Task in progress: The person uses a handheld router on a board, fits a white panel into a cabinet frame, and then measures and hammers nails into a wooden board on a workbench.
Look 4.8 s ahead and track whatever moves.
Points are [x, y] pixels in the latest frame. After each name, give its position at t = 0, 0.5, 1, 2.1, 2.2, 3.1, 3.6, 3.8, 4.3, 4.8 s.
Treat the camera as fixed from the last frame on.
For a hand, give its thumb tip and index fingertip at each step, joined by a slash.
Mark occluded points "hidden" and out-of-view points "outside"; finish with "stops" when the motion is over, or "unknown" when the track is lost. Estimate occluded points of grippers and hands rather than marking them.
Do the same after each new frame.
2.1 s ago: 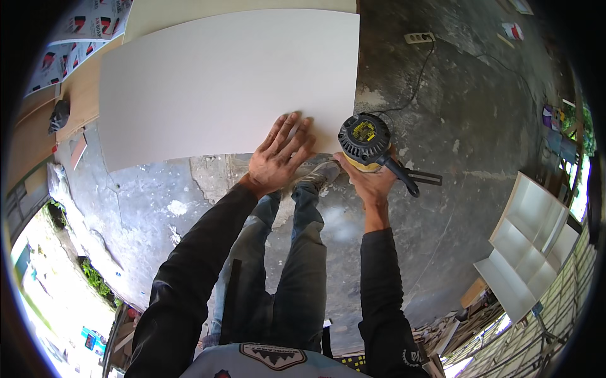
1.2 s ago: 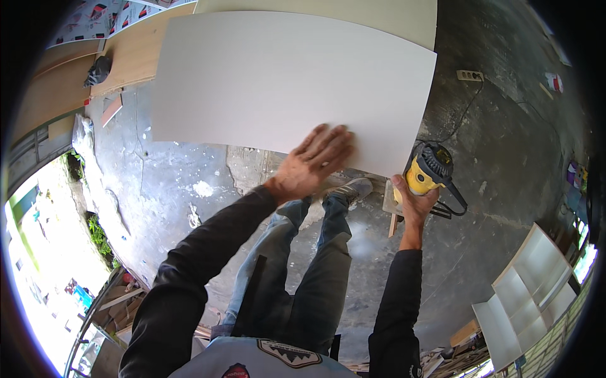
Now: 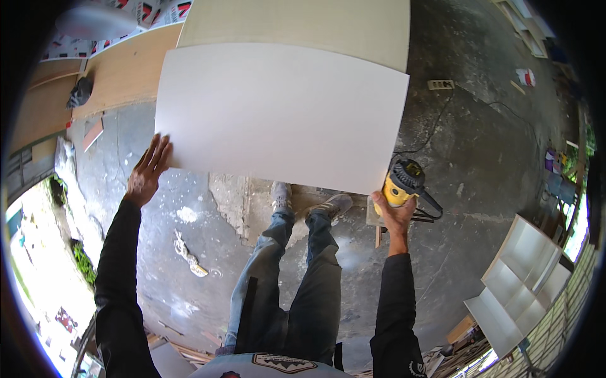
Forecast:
yellow and black handheld router: [401, 186] [388, 187] [379, 185] [378, 206] [383, 214] [417, 265] [417, 258] [418, 259] [395, 255] [393, 254]
thin white laminate panel: [279, 113] [265, 122] [254, 121] [287, 107] [287, 107] [287, 107] [287, 107] [287, 107] [285, 106] [278, 107]
left hand: [159, 165]/[170, 144] [156, 171]/[161, 149] [151, 172]/[162, 147] [374, 139]/[375, 113] [420, 211]/[425, 171] [443, 260]/[449, 249] [434, 242]/[444, 238] [429, 250]/[439, 241] [360, 186]/[383, 102] [357, 174]/[382, 97]
right hand: [376, 194]/[391, 180] [364, 198]/[373, 188] [359, 198]/[375, 185] [355, 219]/[376, 204] [360, 225]/[375, 211] [364, 266]/[382, 248] [370, 258]/[389, 234] [377, 257]/[390, 236] [367, 259]/[390, 232] [370, 248]/[394, 223]

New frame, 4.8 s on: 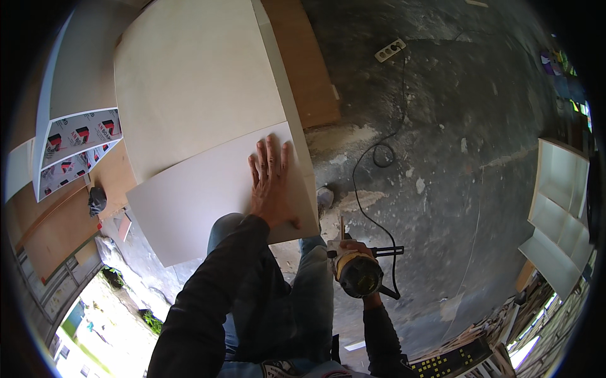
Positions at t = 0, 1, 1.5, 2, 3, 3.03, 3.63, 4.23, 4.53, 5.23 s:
yellow and black handheld router: [357, 271] [327, 281] [328, 281] [328, 277] [327, 266] [327, 266] [325, 249] [319, 220] [316, 200] [308, 154]
left hand: [299, 216]/[284, 144] [297, 211]/[274, 144] [290, 215]/[273, 145] [286, 214]/[268, 146] [272, 198]/[270, 145] [269, 197]/[270, 145] [272, 204]/[271, 144] [270, 200]/[269, 142] [265, 194]/[265, 140] [267, 193]/[266, 142]
right hand: [333, 272]/[350, 244] [317, 270]/[318, 249] [317, 268]/[316, 250] [316, 267]/[315, 245] [314, 255]/[313, 232] [314, 254]/[313, 231] [310, 238]/[310, 212] [300, 212]/[302, 182] [297, 193]/[297, 162] [289, 145]/[291, 121]

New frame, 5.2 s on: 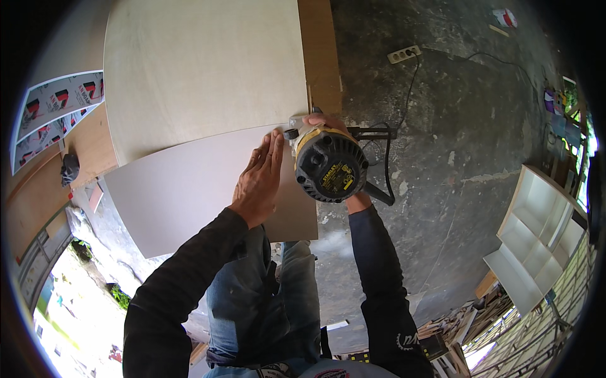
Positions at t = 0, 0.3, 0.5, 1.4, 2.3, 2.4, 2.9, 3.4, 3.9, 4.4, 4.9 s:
yellow and black handheld router: [327, 161] [330, 147] [348, 142] [407, 189] [327, 281] [325, 282] [338, 262] [377, 205] [398, 199] [396, 198] [392, 197]
thin white laminate panel: [213, 190] [213, 190] [213, 192] [212, 196] [277, 187] stops
left hand: [268, 190]/[278, 136] [266, 188]/[278, 138] [267, 189]/[278, 138] [271, 195]/[278, 130] [322, 282]/[327, 266] [317, 282]/[322, 265] [324, 264]/[329, 247] [249, 232]/[246, 226] [261, 220]/[257, 213] [269, 225]/[263, 217] [274, 230]/[270, 223]
right hand: [307, 147]/[313, 121] [307, 140]/[316, 111] [306, 139]/[319, 106] [350, 160]/[361, 144] [314, 261]/[330, 243] [308, 265]/[327, 246] [320, 239]/[331, 229] [354, 190]/[362, 188] [379, 182]/[387, 181] [375, 181]/[377, 179] [354, 193]/[360, 192]

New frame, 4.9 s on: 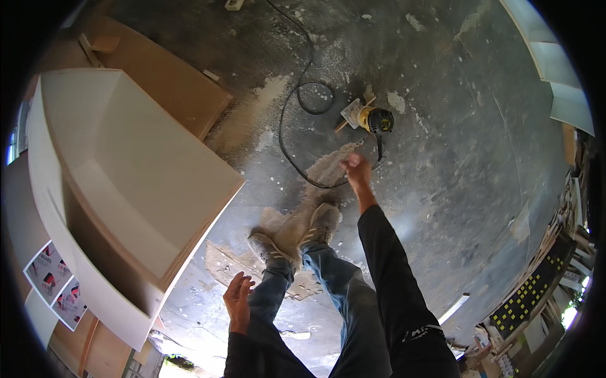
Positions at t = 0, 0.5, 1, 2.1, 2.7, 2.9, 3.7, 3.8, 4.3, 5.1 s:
thin white laminate panel: [68, 246] [95, 309] hidden hidden hidden hidden hidden hidden hidden hidden
left hand: [247, 280]/[245, 272] [203, 327]/[208, 322] unknown
right hand: [344, 160]/[353, 153] [174, 293]/[181, 266] outside [586, 239]/[582, 244] unknown

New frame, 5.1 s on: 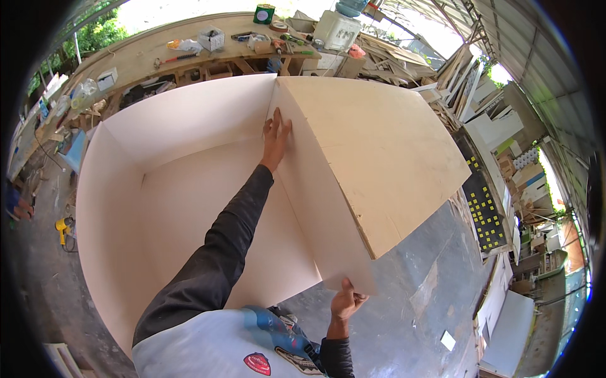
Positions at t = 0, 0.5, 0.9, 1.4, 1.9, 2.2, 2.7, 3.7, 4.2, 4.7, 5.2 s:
thin white laminate panel: [314, 194] [322, 180] [326, 179] [320, 179] [314, 175] [310, 171] [305, 187] [300, 191] [305, 189] [304, 192] [299, 191]
left hand: [290, 123]/[276, 110] [291, 123]/[275, 109] [289, 130]/[273, 116] [288, 131]/[270, 115] [293, 115]/[278, 84] [291, 113]/[274, 83] [287, 112]/[270, 89] [279, 130]/[262, 112] [285, 138]/[263, 113] [282, 142]/[261, 120] [276, 141]/[259, 118]
right hand: [347, 281]/[345, 281] [351, 274]/[353, 263] [356, 278]/[354, 270] [351, 261]/[356, 256] [349, 264]/[352, 259] [348, 263]/[353, 257] [341, 267]/[345, 263] [320, 265]/[327, 263] stops

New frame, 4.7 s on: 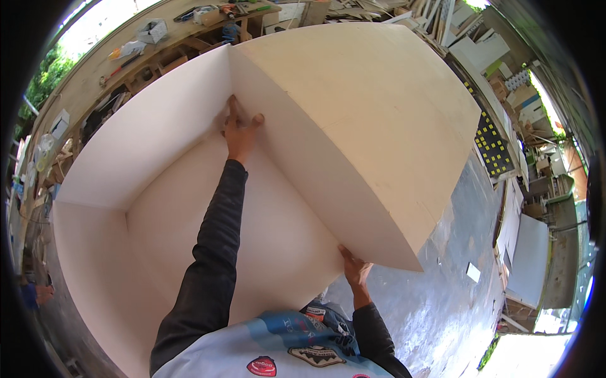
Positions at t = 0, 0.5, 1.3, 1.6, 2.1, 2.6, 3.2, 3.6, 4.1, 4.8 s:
thin white laminate panel: [305, 170] [299, 171] [297, 169] [297, 185] [287, 185] [284, 186] [330, 228] [330, 228] [330, 228] hidden
left hand: [263, 118]/[231, 99] [256, 119]/[228, 98] [252, 117]/[228, 101] [256, 119]/[223, 99] [251, 131]/[220, 110] [239, 141]/[209, 122] [248, 183]/[225, 162] [394, 309]/[392, 296] [303, 332]/[294, 333] [444, 218]/[442, 216]
right hand: [343, 246]/[349, 241] [340, 245]/[346, 240] [335, 247]/[343, 241] [323, 261]/[328, 253] [304, 273]/[308, 256] [306, 293]/[322, 263] [345, 294]/[343, 296] [365, 310]/[366, 310] [384, 308]/[382, 309] [429, 286]/[423, 289]

